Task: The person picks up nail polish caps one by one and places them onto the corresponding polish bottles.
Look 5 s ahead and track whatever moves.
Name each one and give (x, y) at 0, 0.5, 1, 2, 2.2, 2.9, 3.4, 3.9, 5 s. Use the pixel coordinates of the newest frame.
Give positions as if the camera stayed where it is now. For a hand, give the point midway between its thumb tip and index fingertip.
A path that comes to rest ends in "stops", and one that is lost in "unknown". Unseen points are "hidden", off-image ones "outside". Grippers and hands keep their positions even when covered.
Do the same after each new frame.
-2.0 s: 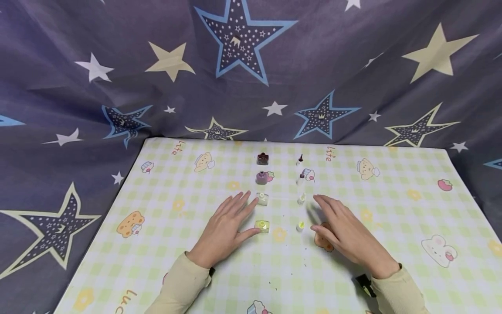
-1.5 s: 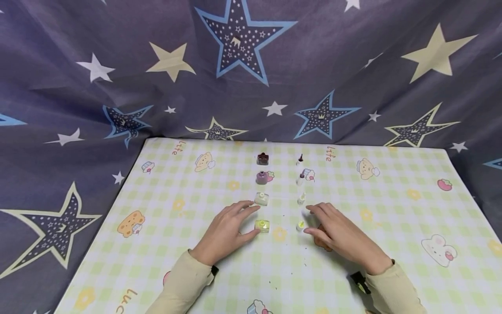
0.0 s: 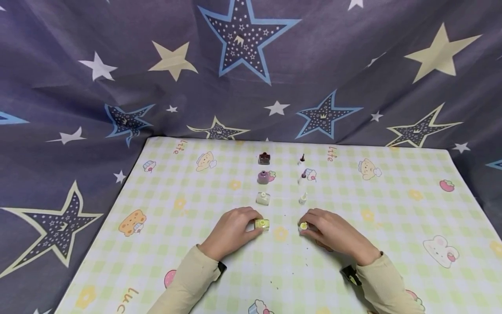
white cap with yellow brush: (304, 226) (308, 221) (308, 218) (300, 219) (297, 222) (292, 225) (289, 226) (286, 226) (285, 227)
left hand: (257, 224) (257, 224) (257, 223) (260, 224) (260, 225) (263, 226) (264, 226) (265, 227) (268, 227)
right hand: (293, 228) (297, 222) (299, 218) (289, 221) (286, 223) (281, 226) (279, 226) (275, 228) (281, 231)

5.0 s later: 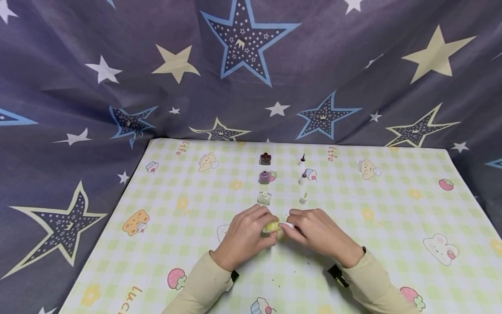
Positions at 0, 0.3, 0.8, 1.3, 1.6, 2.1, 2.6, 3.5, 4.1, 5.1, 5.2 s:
right hand: (282, 230) (275, 225) (276, 223) (281, 226) (276, 219) (278, 222) (280, 225) (277, 224) stops

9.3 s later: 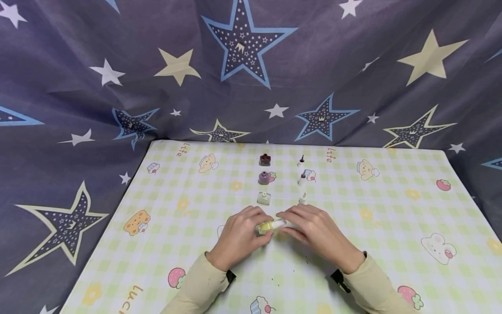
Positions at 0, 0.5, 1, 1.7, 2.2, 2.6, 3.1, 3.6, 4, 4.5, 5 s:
white cap with yellow brush: (278, 224) (278, 225) (278, 224) (274, 223) (268, 224) (260, 223) stops
left hand: (266, 225) (266, 226) (266, 226) (265, 226) (260, 227) (256, 227) (253, 225) (246, 220) (247, 214) (250, 205) (254, 199)
right hand: (272, 223) (273, 226) (272, 224) (278, 221) (284, 220) (290, 217) (297, 216) (301, 211) (302, 207) (300, 204) (299, 200)

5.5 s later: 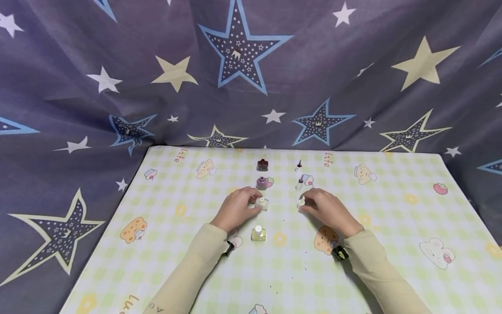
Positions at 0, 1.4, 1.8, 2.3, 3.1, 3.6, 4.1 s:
pale white nail polish bottle: (261, 204) (247, 205) (248, 206) (252, 209) (257, 212) stops
white cap with pale brush: (301, 202) (305, 206) (303, 206) (297, 208) (288, 211) stops
left hand: (256, 201) (245, 205) (245, 207) (248, 209) (254, 212) stops
right hand: (293, 204) (297, 207) (294, 207) (288, 208) (278, 212) (276, 213) (275, 215)

